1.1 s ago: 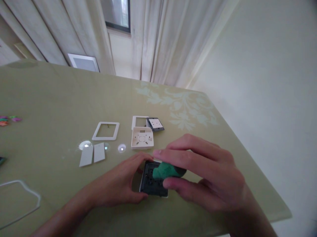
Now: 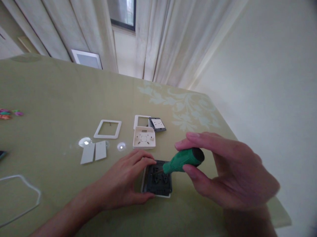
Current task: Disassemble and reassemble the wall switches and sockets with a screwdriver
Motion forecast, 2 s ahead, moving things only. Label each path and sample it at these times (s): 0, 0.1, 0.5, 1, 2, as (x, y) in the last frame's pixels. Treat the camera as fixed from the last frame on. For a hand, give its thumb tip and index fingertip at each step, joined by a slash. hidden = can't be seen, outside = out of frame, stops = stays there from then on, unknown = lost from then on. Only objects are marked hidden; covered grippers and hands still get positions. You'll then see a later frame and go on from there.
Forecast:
green-handled screwdriver: (177, 163) (177, 161) (178, 158) (173, 162) (168, 169)
right hand: (187, 164)/(186, 136) (188, 163)/(181, 138) (192, 163)/(188, 133) (185, 168)/(177, 144) (181, 174)/(176, 164)

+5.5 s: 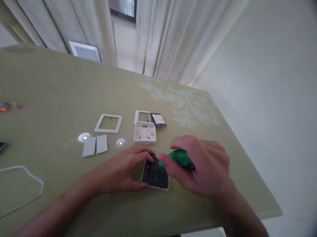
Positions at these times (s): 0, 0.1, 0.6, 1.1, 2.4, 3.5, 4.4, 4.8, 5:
green-handled screwdriver: (174, 159) (169, 164) (166, 162) (195, 152) (172, 145) (174, 136) (189, 132) (187, 142) (177, 147)
dark switch module in white back box: (156, 172) (155, 172) (156, 173) (156, 173) (138, 140) (137, 137) (152, 166) (150, 168) (149, 169)
left hand: (147, 186)/(154, 165) (146, 184)/(154, 166) (147, 184)/(155, 164) (154, 188)/(161, 160) (128, 133)/(142, 125) (120, 127)/(131, 123) (156, 189)/(158, 154) (145, 183)/(154, 150) (141, 181)/(153, 154)
right hand: (157, 159)/(168, 155) (161, 168)/(158, 158) (161, 168)/(152, 159) (207, 143)/(207, 134) (182, 137)/(181, 138) (184, 133)/(182, 134) (192, 134)/(197, 135) (185, 144)/(179, 138) (173, 151)/(170, 150)

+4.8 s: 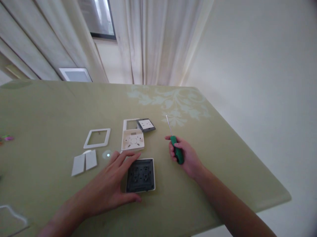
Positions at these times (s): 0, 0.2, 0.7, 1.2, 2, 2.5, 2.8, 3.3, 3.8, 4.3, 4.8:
green-handled screwdriver: (174, 142) (166, 148) (166, 148) (166, 149) (166, 148) (169, 147) (171, 146) stops
left hand: (138, 192)/(142, 156) (134, 190)/(142, 160) (135, 190)/(142, 161) (118, 162)/(113, 152) (126, 155)/(130, 156) (142, 162)/(142, 164) (149, 166)/(153, 170) (149, 166)/(150, 172) (149, 169)/(152, 172) (149, 171)/(151, 176) (152, 175)/(147, 178)
right hand: (171, 143)/(167, 139) (161, 153)/(160, 152) (161, 151)/(161, 152) (160, 152)/(160, 153) (159, 152)/(160, 152) (164, 151)/(162, 150) (165, 150)/(164, 149) stops

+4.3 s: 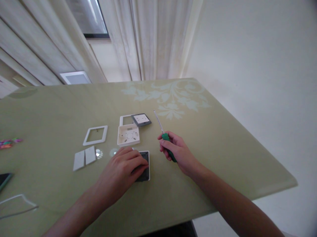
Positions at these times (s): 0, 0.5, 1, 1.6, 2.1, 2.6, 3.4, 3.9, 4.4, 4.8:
green-handled screwdriver: (165, 137) (165, 137) (165, 137) (164, 138) (164, 138) (165, 125) (158, 126) (153, 132) (142, 151) (138, 147)
left hand: (144, 162)/(146, 167) (148, 167)/(143, 169) (147, 162)/(144, 165) (146, 162)/(147, 153) (147, 157)/(147, 151) (137, 179)/(144, 152) (137, 180)/(141, 154) (140, 180)/(141, 153) (142, 183)/(144, 152) (144, 183)/(145, 153)
right hand: (159, 141)/(159, 140) (159, 141)/(158, 140) (158, 141)/(158, 141) (158, 141)/(158, 141) (159, 142)/(156, 140) (171, 124)/(174, 119) (146, 128)/(153, 117) (140, 137)/(146, 127) (137, 165)/(126, 148) (145, 155)/(133, 139)

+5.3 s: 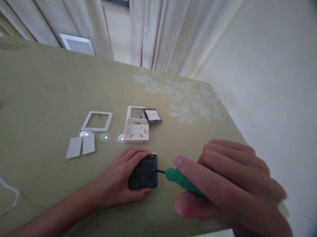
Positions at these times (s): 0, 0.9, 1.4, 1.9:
green-handled screwdriver: (178, 177) (176, 194) (178, 189) (173, 190)
left hand: (145, 187)/(153, 156) (152, 187)/(161, 160) (154, 187)/(159, 160) (155, 190)/(159, 162)
right hand: (177, 208)/(166, 160) (189, 213)/(159, 177) (177, 231)/(165, 174) (198, 205)/(167, 176)

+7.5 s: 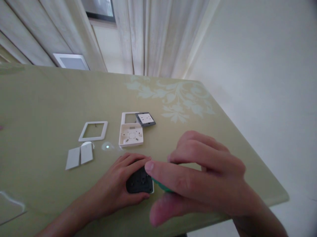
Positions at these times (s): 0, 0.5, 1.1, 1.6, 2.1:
green-handled screwdriver: (162, 186) (154, 167) (153, 175) (156, 176) (150, 184)
right hand: (153, 211)/(146, 168) (158, 187)/(132, 183) (148, 196)/(139, 167) (145, 193)/(145, 169) (148, 197)/(125, 180)

